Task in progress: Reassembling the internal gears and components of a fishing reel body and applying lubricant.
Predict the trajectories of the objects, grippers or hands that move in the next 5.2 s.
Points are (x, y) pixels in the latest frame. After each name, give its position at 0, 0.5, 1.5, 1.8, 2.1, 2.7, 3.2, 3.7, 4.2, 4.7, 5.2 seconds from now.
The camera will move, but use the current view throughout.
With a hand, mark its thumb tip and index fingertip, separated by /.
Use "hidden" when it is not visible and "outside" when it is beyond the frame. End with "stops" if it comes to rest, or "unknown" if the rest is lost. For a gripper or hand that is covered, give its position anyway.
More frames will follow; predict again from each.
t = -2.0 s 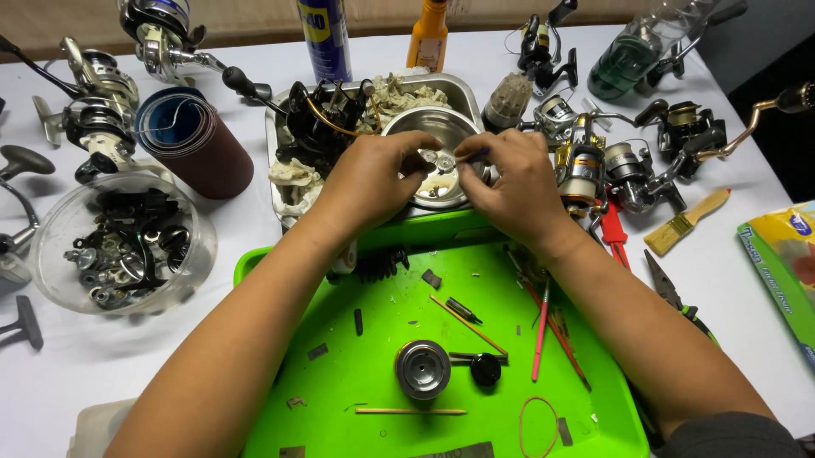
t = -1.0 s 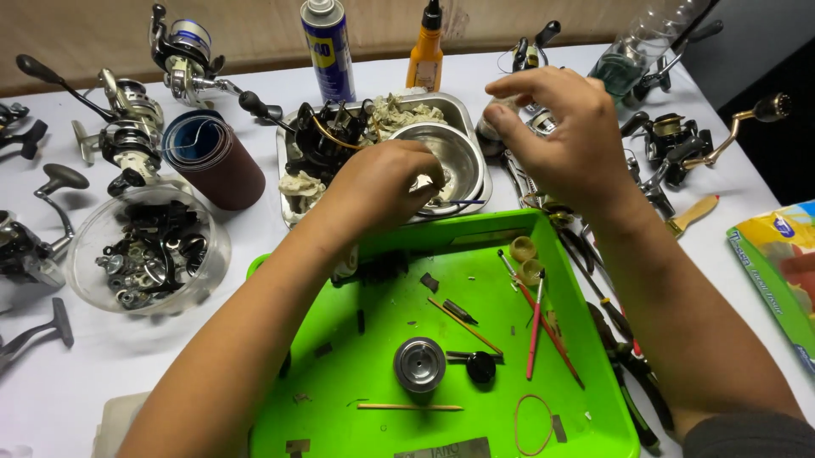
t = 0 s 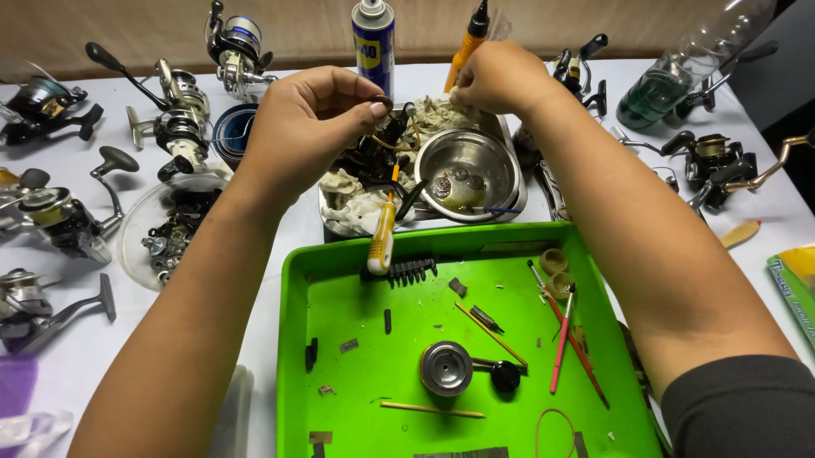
crumpled stained cream rag: (446, 116) (468, 82) (495, 62) (527, 38) hidden hidden (555, 200) (528, 187) (530, 214) (527, 207) (515, 206)
small round metal bearing: (382, 104) (403, 97) (483, 71) (452, 73) hidden hidden hidden hidden hidden hidden hidden
left hand: (384, 112)/(380, 100) (404, 103)/(402, 92) (485, 72)/(485, 60) (460, 69)/(416, 29) (435, 57)/(432, 23) (481, 148)/(486, 113) (473, 151)/(475, 143) (465, 156)/(471, 141) (470, 149)/(469, 151) (472, 152)/(471, 151) (461, 163)/(467, 162)
right hand: (454, 101)/(464, 103) (489, 52)/(488, 60) unknown

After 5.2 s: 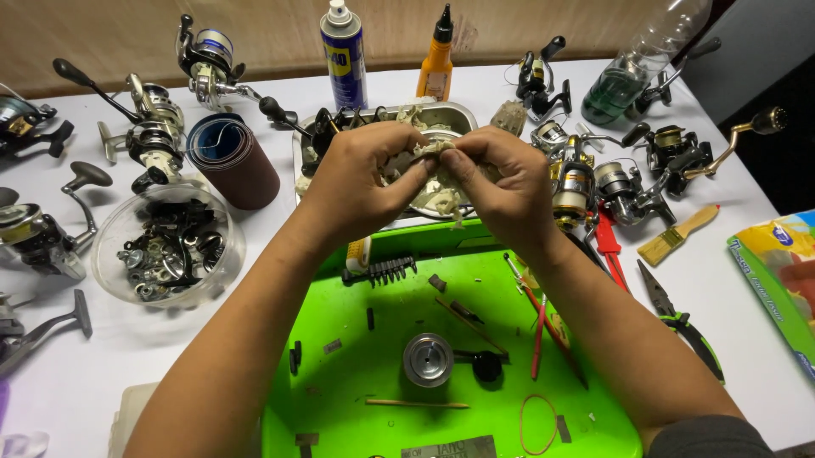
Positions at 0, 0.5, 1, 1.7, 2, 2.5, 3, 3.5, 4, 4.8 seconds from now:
crumpled stained cream rag: (436, 178) (441, 183) (441, 180) (425, 200) (429, 202) (433, 193) (435, 195) (433, 185) (436, 187) (427, 173)
left hand: (427, 161)/(432, 160) (431, 169)/(439, 164) (422, 176)/(426, 170) (423, 160)/(428, 157) (424, 166)/(431, 160) (421, 176)/(422, 171) (423, 185)/(419, 182) (411, 168)/(409, 176) (422, 168)/(426, 163) (418, 145)/(426, 143)
right hand: (448, 150)/(442, 151) (448, 152)/(442, 153) (448, 153)/(443, 158) (415, 184)/(413, 183) (423, 177)/(430, 202) (431, 172)/(431, 196) (433, 168)/(436, 183) (427, 171)/(429, 181) (425, 176)/(433, 201) (448, 157)/(447, 139)

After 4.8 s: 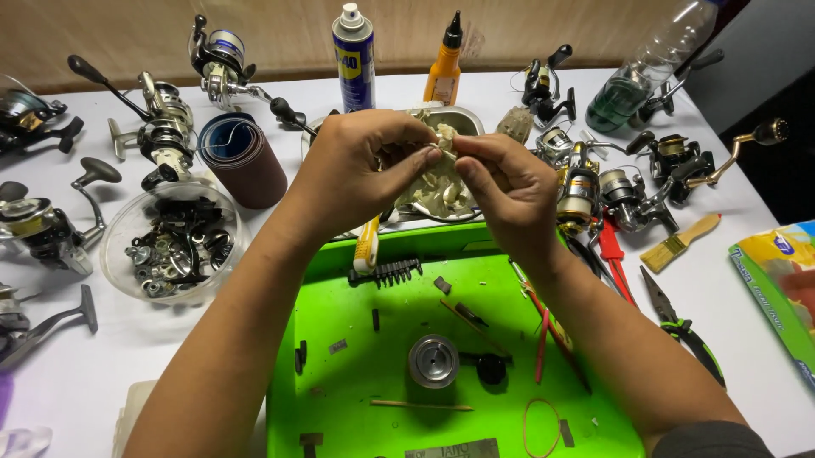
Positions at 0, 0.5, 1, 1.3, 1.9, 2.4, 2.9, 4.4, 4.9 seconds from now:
crumpled stained cream rag: (439, 176) (445, 187) (475, 145) (451, 150) (436, 177) (450, 114) (455, 139) (439, 160) (413, 186)
left hand: (432, 148)/(439, 145) (446, 160)/(451, 148) (413, 119)/(416, 52) (458, 182)/(449, 57) (437, 200)/(400, 58) (450, 196)/(394, 53) (416, 193)/(373, 45) (347, 129)/(337, 22) (359, 134)/(353, 29)
right hand: (459, 160)/(458, 142) (452, 167)/(458, 151) (492, 131)/(494, 101) (450, 138)/(435, 138) (433, 167)/(423, 160) (461, 103)/(454, 72) (454, 112)/(445, 99) (449, 133)/(435, 123) (414, 158)/(414, 171)

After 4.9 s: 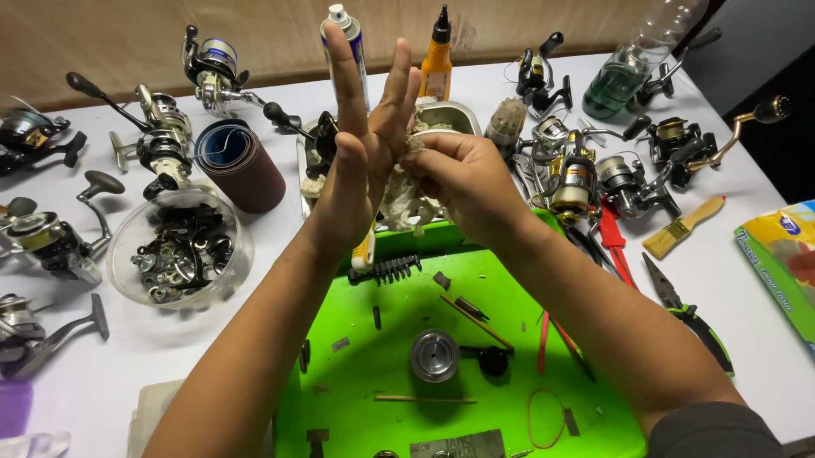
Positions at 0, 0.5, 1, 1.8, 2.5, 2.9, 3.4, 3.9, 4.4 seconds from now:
crumpled stained cream rag: (405, 184) (417, 171) (410, 160) (410, 163) (416, 168) (413, 169) (410, 170) (413, 173) (420, 167)
left hand: (339, 138)/(331, 35) (413, 148)/(416, 140) (406, 133)/(410, 124) (426, 126)/(427, 109) (422, 151)/(424, 123) (418, 136)/(420, 117) (414, 132)/(413, 119) (424, 156)/(425, 133) (410, 141)/(424, 139)
right hand: (404, 157)/(405, 170) (427, 141)/(421, 137) (442, 136)/(425, 123) (420, 155)/(418, 129) (441, 138)/(431, 137) (437, 133)/(431, 138) (422, 155)/(424, 119) (437, 138)/(430, 126) (426, 151)/(429, 121)

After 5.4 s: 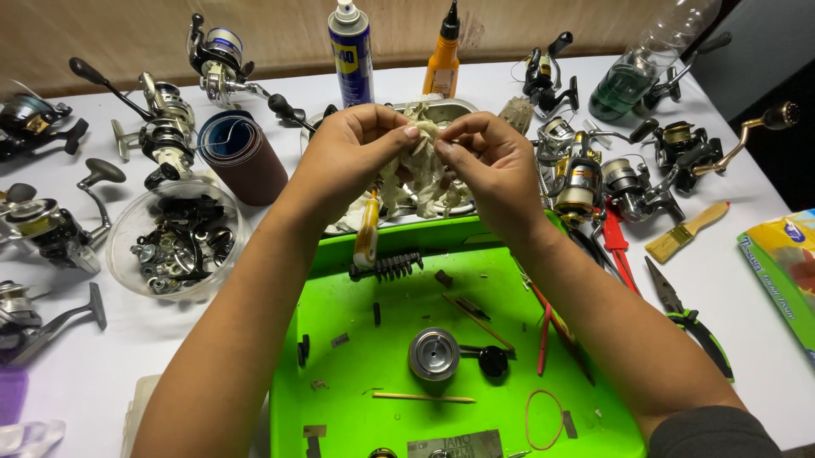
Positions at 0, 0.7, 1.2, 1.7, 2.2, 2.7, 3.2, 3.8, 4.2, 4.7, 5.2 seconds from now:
crumpled stained cream rag: (423, 165) (424, 88) (412, 111) (427, 111) stops
small round metal bearing: hidden hidden hidden hidden hidden (465, 147) (451, 181) (429, 186) (376, 168) hidden hidden
crumpled white tissue: hidden (334, 206) (334, 206) (334, 206) (334, 206) (334, 206) (334, 206) (333, 205) (328, 203) (317, 200) (315, 197)
left hand: (419, 131)/(419, 129) (375, 88)/(374, 68) (357, 87)/(360, 74) (364, 98)/(370, 88) (362, 93)/(367, 85) (352, 83)/(357, 66) (306, 192)/(312, 176) (309, 197)/(313, 182) (299, 178)/(304, 159) (293, 170)/(297, 157) (301, 189)/(302, 155)
right hand: (438, 141)/(444, 134) (443, 74)/(444, 79) (436, 115)/(437, 112) (455, 90)/(461, 98) (469, 89)/(452, 72) (468, 149)/(465, 135) (460, 186)/(452, 166) (441, 193)/(431, 174) (386, 171)/(373, 157) (321, 167)/(317, 169) (318, 169)/(314, 172)

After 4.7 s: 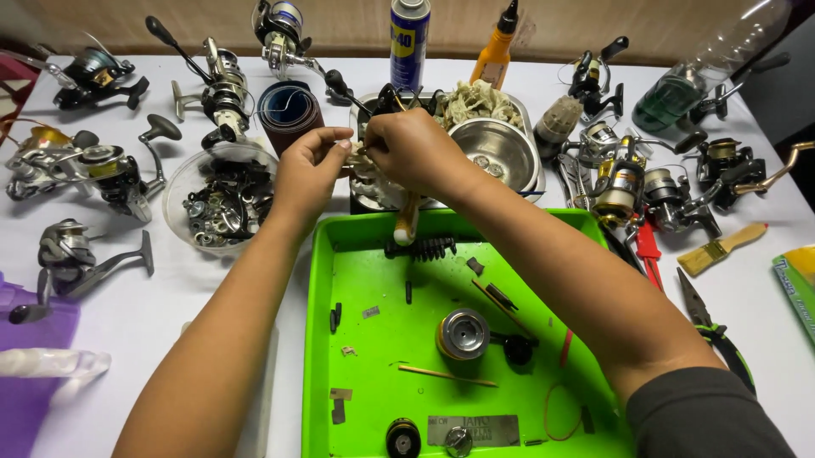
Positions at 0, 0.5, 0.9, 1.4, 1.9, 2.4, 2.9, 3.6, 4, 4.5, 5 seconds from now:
crumpled white tissue: (368, 176) (367, 172) (372, 185) (375, 187) stops
left hand: (345, 146)/(349, 133) (350, 164)/(355, 132) (358, 160)/(343, 131) (363, 164)/(366, 157) (365, 167)/(367, 161) (365, 171)/(366, 165) (365, 169)/(367, 162) stops
right hand: (373, 146)/(368, 147) (370, 147)/(365, 150) (372, 154)/(369, 159) (382, 162)/(390, 166) (384, 169)/(388, 164) (387, 178)/(389, 167) (389, 172)/(385, 163) (385, 168)/(385, 166) (383, 162)/(385, 164) (390, 165)/(389, 163) (392, 169)/(388, 166)

